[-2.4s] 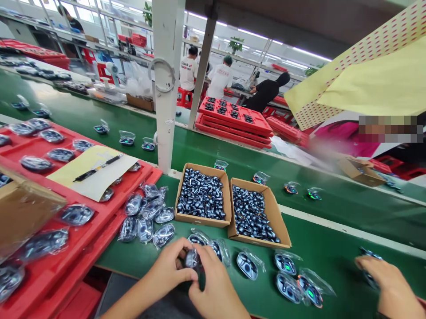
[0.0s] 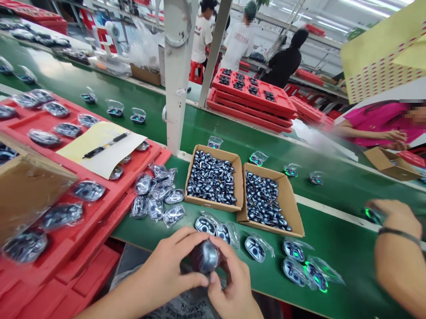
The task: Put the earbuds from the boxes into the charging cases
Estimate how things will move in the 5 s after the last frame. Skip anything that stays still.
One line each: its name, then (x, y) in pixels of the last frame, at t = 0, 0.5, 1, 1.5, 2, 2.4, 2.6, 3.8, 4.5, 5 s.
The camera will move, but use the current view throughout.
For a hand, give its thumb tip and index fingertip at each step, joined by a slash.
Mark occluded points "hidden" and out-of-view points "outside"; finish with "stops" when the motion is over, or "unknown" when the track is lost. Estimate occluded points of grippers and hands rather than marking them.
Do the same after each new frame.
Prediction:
blue charging case with clear lid: (206, 256) (207, 254) (206, 259) (198, 274) (197, 282) (198, 261) (200, 257) (236, 270) (252, 263) hidden
blue charging case with clear lid: (173, 215) (173, 215) (173, 215) (173, 215) (173, 215) (173, 215) (173, 215) (175, 216) (179, 236) (189, 250)
left hand: (203, 279)/(212, 239) (203, 270)/(217, 240) (202, 275)/(217, 247) (193, 293)/(206, 262) (191, 301)/(197, 261) (195, 278)/(200, 241) (200, 275)/(204, 236) (183, 230)/(189, 215) (185, 246)/(192, 224) (188, 262)/(191, 226)
right hand: (213, 272)/(212, 238) (215, 273)/(210, 238) (216, 278)/(210, 241) (209, 296)/(204, 255) (209, 293)/(204, 256) (202, 277)/(204, 242) (209, 270)/(210, 236) (255, 265)/(252, 258) (278, 280)/(260, 273) (225, 247)/(211, 246)

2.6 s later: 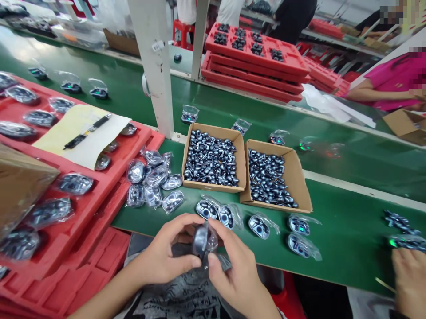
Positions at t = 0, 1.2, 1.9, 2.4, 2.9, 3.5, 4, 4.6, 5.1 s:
blue charging case with clear lid: (202, 241) (236, 244) (249, 235) hidden hidden hidden hidden (249, 235) (249, 235)
blue charging case with clear lid: (173, 201) (174, 203) (178, 224) (186, 239) (191, 226) (192, 230) (191, 231) (168, 249) (183, 236)
left hand: (200, 262)/(203, 223) (182, 217)/(187, 200) (183, 234)/(188, 211) (184, 254)/(186, 215) (185, 239)/(186, 202) (187, 242)/(187, 203) (188, 247)/(192, 207) (168, 263)/(172, 227) (174, 259)/(176, 222)
right hand: (209, 256)/(209, 223) (260, 244)/(256, 237) (287, 266)/(266, 260) (225, 236)/(209, 237) (208, 224)/(199, 217) (226, 232)/(228, 244) (207, 242)/(201, 220) (168, 266)/(168, 228) (185, 247)/(185, 213)

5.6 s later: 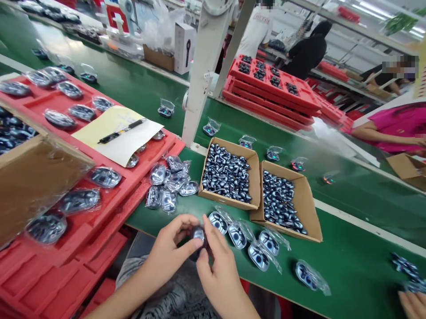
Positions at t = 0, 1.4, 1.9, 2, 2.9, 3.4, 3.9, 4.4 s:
blue charging case with clear lid: (198, 237) (196, 218) (199, 221) stops
dark blue earbud: hidden hidden hidden (280, 203) (279, 265) (279, 265) (279, 265) hidden
dark blue earbud: hidden hidden hidden hidden hidden hidden (264, 184) (286, 233)
dark blue earbud: hidden hidden hidden hidden hidden (277, 207) (294, 208) (286, 242)
left hand: (200, 240)/(201, 224) (197, 225)/(201, 217) (239, 195)/(243, 196) (240, 192)/(242, 194) (264, 228)/(266, 226) (243, 185)/(245, 186) (268, 187)/(267, 186) (289, 233)/(293, 228)
right hand: (206, 249)/(204, 214) (267, 205)/(264, 197) (269, 202)/(266, 200) (281, 204)/(276, 199) (304, 265)/(290, 255) (279, 209)/(271, 202) (295, 210)/(290, 203) (294, 255)/(282, 249)

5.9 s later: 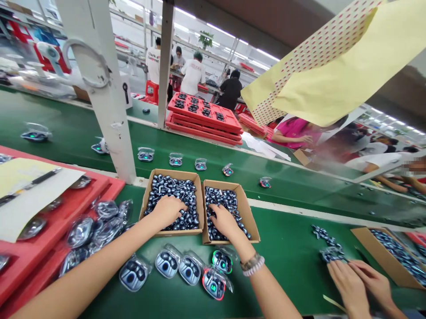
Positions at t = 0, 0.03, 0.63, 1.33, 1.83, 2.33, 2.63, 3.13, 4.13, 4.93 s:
dark blue earbud: hidden hidden hidden hidden hidden (217, 224) (215, 234) (198, 240) hidden hidden
left hand: (180, 213)/(185, 212) (181, 212)/(185, 211) (164, 225)/(169, 216) (190, 268)/(191, 266) (180, 215)/(183, 212) (170, 210)/(174, 207) (168, 204)/(171, 202) (162, 214)/(168, 207) (156, 264)/(169, 246) (167, 213)/(175, 207)
right hand: (213, 216)/(209, 206) (212, 216)/(209, 208) (220, 233)/(213, 228) (217, 266)/(210, 260) (212, 223)/(210, 217) (216, 227)/(212, 224) (216, 236)/(212, 231) (195, 247)/(190, 241) (197, 252)/(192, 245) (219, 218)/(215, 215)

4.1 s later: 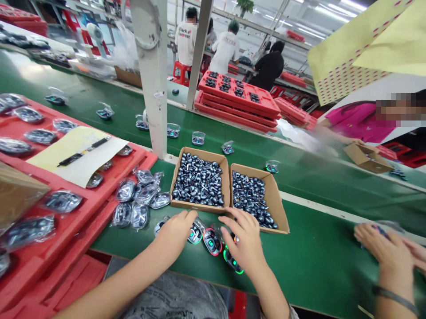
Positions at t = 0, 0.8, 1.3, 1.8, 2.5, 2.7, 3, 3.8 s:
blue charging case with clear lid: (194, 233) (194, 233) (194, 233) (194, 233) (194, 233) (197, 229) (220, 238) (279, 247)
blue charging case with clear lid: (232, 259) (232, 259) (232, 259) (232, 259) (232, 259) (233, 258) (256, 269) (315, 251)
blue charging case with clear lid: (160, 228) (160, 228) (160, 228) (160, 228) (171, 241) (186, 248) (213, 262) (280, 271)
blue charging case with clear lid: (212, 241) (212, 241) (212, 241) (212, 241) (212, 241) (212, 241) (231, 248) (299, 270)
blue charging case with clear lid: (243, 242) (243, 242) (243, 242) (243, 242) (243, 242) (244, 240) (260, 250) (331, 252)
dark blue earbud: hidden hidden (158, 197) (162, 225) hidden hidden hidden hidden
dark blue earbud: hidden (246, 203) (248, 205) (171, 232) hidden hidden hidden hidden
left hand: (185, 229)/(196, 217) (195, 188)/(202, 184) (150, 212)/(167, 202) (159, 225)/(167, 218) (176, 226)/(181, 230) (193, 234)/(197, 239) (221, 247)/(232, 247) (277, 271)/(292, 259)
right hand: (225, 226)/(219, 220) (245, 202)/(240, 199) (243, 206)/(243, 200) (169, 233)/(171, 229) (249, 260)/(251, 248) (248, 253)/(245, 239) (271, 259)/(266, 246) (334, 266)/(333, 259)

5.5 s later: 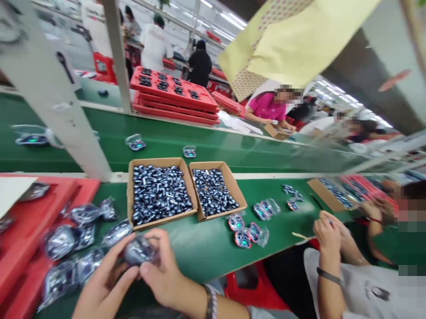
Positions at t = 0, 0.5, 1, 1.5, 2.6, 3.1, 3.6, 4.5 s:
blue charging case with clear lid: (140, 252) (160, 257) (169, 262) (192, 245) (196, 239) stops
blue charging case with clear lid: (117, 234) (117, 234) (117, 234) (117, 234) (144, 259) (158, 270) (163, 247) (158, 254)
blue charging case with clear lid: (85, 214) (85, 214) (85, 214) (85, 214) (85, 214) (85, 214) (103, 223) (141, 242)
left hand: (130, 264)/(131, 237) (158, 273)/(161, 241) (165, 274)/(169, 244) (148, 249)/(152, 236) (144, 269)/(144, 237) (149, 286)/(157, 246) (108, 217)/(109, 199) (133, 250)/(134, 222)
right hand: (137, 272)/(143, 243) (172, 269)/(155, 242) (183, 267)/(164, 243) (202, 234)/(197, 226) (156, 268)/(141, 246) (173, 247)/(161, 233) (167, 235)/(166, 223) (144, 255)/(142, 232)

